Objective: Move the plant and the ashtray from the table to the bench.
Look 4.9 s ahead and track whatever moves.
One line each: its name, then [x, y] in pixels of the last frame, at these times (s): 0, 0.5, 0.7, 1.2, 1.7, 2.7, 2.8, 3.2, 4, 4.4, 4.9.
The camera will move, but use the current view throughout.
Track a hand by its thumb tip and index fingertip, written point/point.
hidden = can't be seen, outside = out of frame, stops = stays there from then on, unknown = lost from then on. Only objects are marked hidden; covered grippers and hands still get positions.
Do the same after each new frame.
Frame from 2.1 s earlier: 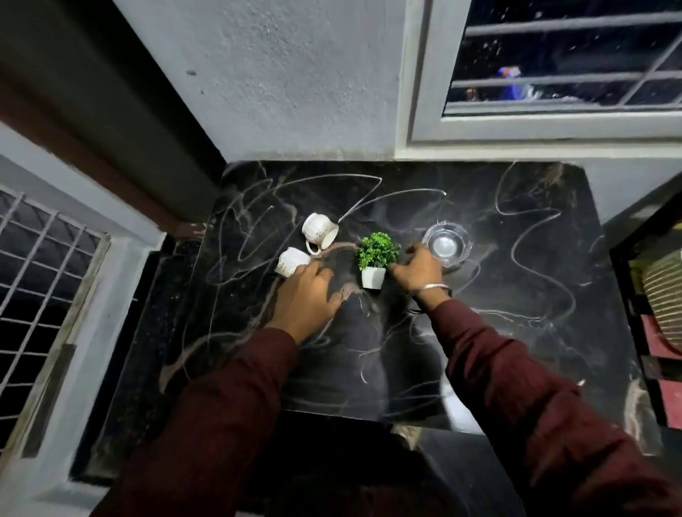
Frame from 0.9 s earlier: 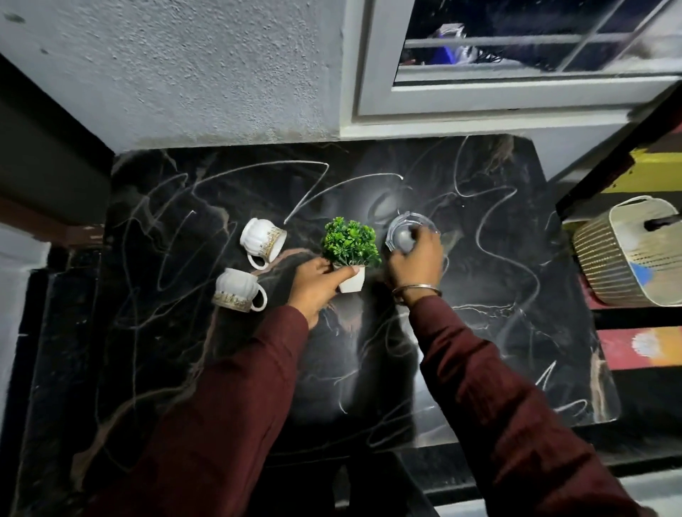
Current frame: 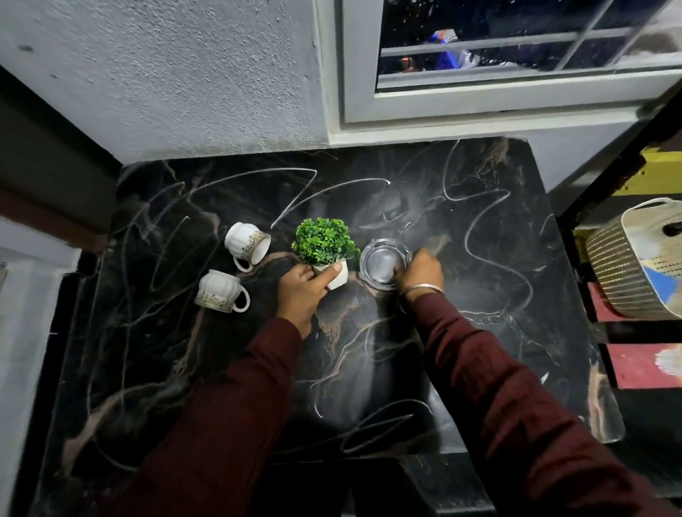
small green plant in white pot: [325, 247] [332, 248] [375, 245] [658, 289] outside outside outside outside outside stops
clear glass ashtray: [384, 263] [406, 259] [448, 261] outside outside outside outside outside outside stops
left hand: [338, 267]/[333, 264] [346, 277]/[334, 259] [385, 278]/[371, 255] [664, 332]/[625, 294] outside outside outside outside outside outside outside
right hand: [400, 267]/[416, 262] [428, 275]/[440, 271] [468, 288]/[480, 284] outside outside outside outside outside outside outside outside

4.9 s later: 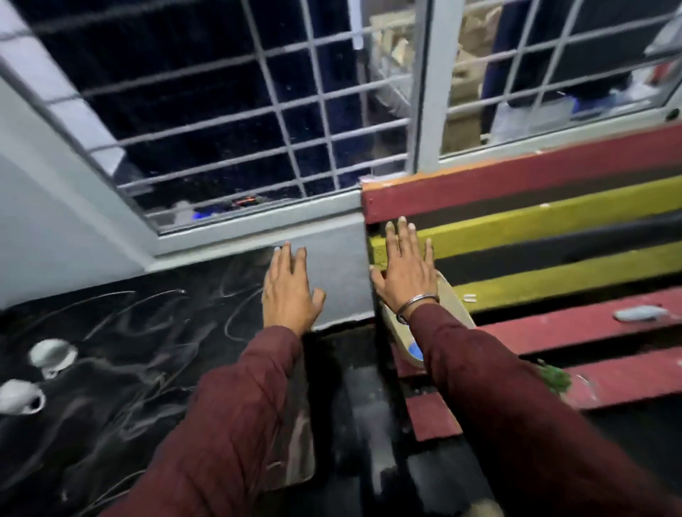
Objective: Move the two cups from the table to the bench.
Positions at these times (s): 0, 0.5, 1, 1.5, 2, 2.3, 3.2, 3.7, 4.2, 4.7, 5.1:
white cup with gold trim: [18, 398] [18, 398] [18, 398] [18, 398] [18, 396] [1, 389] [224, 357] [439, 384] [539, 343] [570, 324] [526, 328]
white cup with gold trim: [53, 355] [53, 355] [53, 355] [53, 355] [48, 355] [58, 346] [306, 356] [515, 418] [622, 422] [619, 367] [550, 330]
left hand: [318, 291]/[299, 249] [60, 338]/[16, 298] outside outside outside/[14, 394] outside/[7, 391] [212, 325]/[241, 343] [466, 395]/[464, 381] [561, 363]/[537, 340] [591, 334]/[570, 317] [541, 335]/[523, 320]
right hand: [374, 270]/[393, 224] [131, 293]/[138, 240] [42, 333]/[41, 289] [40, 376]/[55, 345] [31, 373]/[46, 340] [23, 345]/[61, 343] [308, 345]/[280, 350] [505, 405]/[498, 407] [624, 400]/[618, 417] [603, 352]/[630, 363] [551, 333]/[564, 318]

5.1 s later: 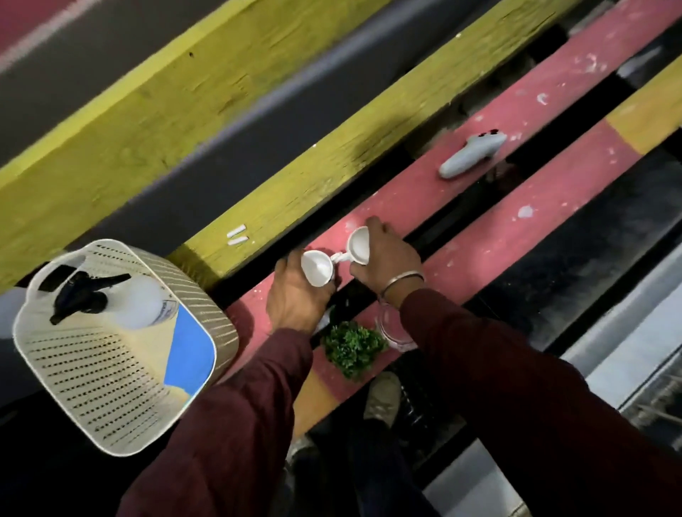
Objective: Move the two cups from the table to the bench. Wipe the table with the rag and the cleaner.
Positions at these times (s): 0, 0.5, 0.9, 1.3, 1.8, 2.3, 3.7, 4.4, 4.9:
white spray bottle with black trigger: [126, 302] [126, 302] [126, 302] [126, 302] [126, 302] [126, 302] [126, 302] [120, 300] [92, 302]
blue rag: [191, 352] [191, 352] [191, 352] [191, 352] [191, 352] [191, 352] [191, 352] [179, 354] [166, 374]
left hand: [338, 275]/[309, 258] [337, 282]/[303, 261] [331, 289]/[281, 249] [215, 361]/[168, 297] outside unknown
right hand: [352, 264]/[368, 225] [347, 265]/[355, 224] [348, 271]/[360, 212] [254, 330]/[273, 239] outside unknown

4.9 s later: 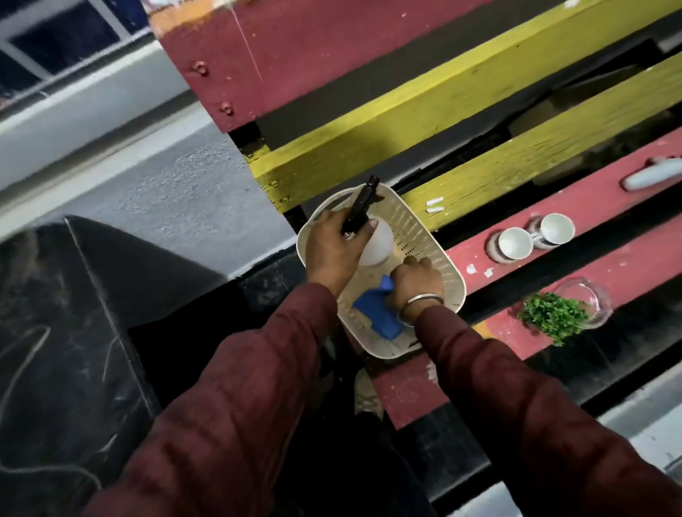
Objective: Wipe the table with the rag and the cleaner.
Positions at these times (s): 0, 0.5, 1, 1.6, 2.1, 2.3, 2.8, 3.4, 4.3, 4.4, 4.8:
white spray bottle with black trigger: [369, 231] [237, 264] outside outside outside outside outside outside outside outside outside
blue rag: [379, 308] [334, 282] outside outside outside outside outside outside outside outside outside
left hand: [374, 220]/[361, 219] [175, 242]/[172, 251] unknown
right hand: [390, 295]/[398, 278] [355, 282]/[351, 267] outside outside outside outside outside outside outside outside outside

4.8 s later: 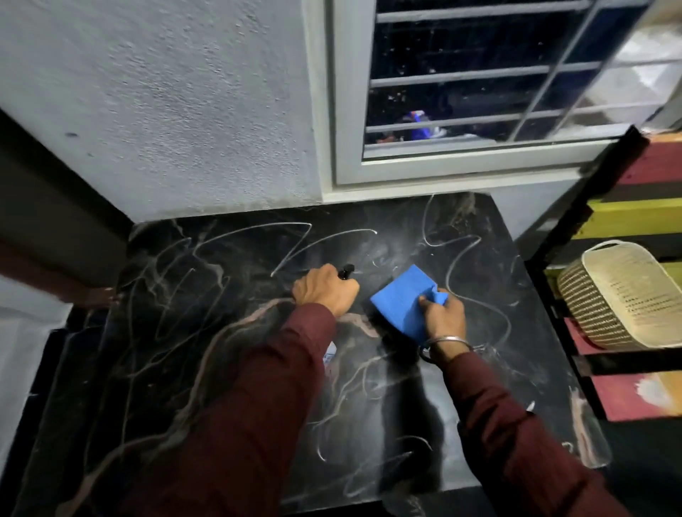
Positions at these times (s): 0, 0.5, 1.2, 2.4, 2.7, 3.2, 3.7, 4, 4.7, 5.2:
white spray bottle with black trigger: [330, 350] [415, 304] [327, 403] outside outside [112, 456] [145, 341] [121, 330] [80, 305] [102, 291]
blue rag: [407, 302] [474, 312] [537, 361] [282, 352] [259, 354] [242, 334] [251, 281] [170, 294] [162, 258] [187, 242]
left hand: [347, 286]/[338, 287] [418, 305]/[400, 306] [427, 422]/[414, 406] [98, 497]/[93, 492] [70, 489]/[71, 486] [108, 380]/[117, 385] [136, 288]/[143, 291] [104, 281]/[109, 277] [56, 259]/[69, 259] [78, 243]/[90, 244]
right hand: [422, 301]/[422, 296] [492, 316]/[490, 313] [564, 380]/[563, 371] [300, 354]/[306, 345] [278, 363]/[278, 353] [219, 364]/[249, 333] [227, 303]/[246, 273] [156, 327]/[161, 293] [157, 277]/[159, 255] [176, 259]/[185, 239]

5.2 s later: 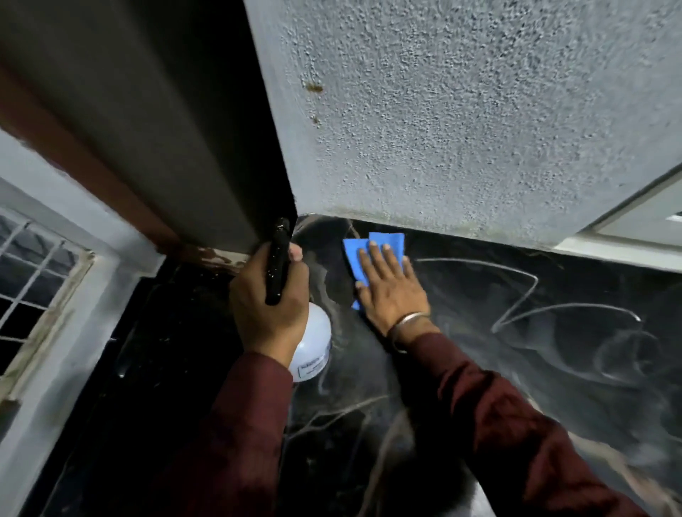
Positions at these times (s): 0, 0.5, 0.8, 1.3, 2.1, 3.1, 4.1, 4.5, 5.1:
white spray bottle with black trigger: [307, 334] [368, 331] [409, 339] [453, 343] [584, 350] [679, 374] outside outside outside
blue rag: [374, 261] [386, 261] [513, 274] [465, 293] outside [615, 324] outside outside outside
left hand: [293, 255]/[300, 255] [366, 267]/[366, 253] [409, 277]/[409, 263] [450, 283]/[443, 273] [591, 289]/[582, 270] outside outside outside outside
right hand: [362, 283]/[366, 254] [369, 290]/[376, 264] [496, 297]/[502, 276] [459, 323]/[454, 295] [664, 323]/[663, 307] [611, 359]/[596, 330] [662, 306]/[663, 274] outside outside

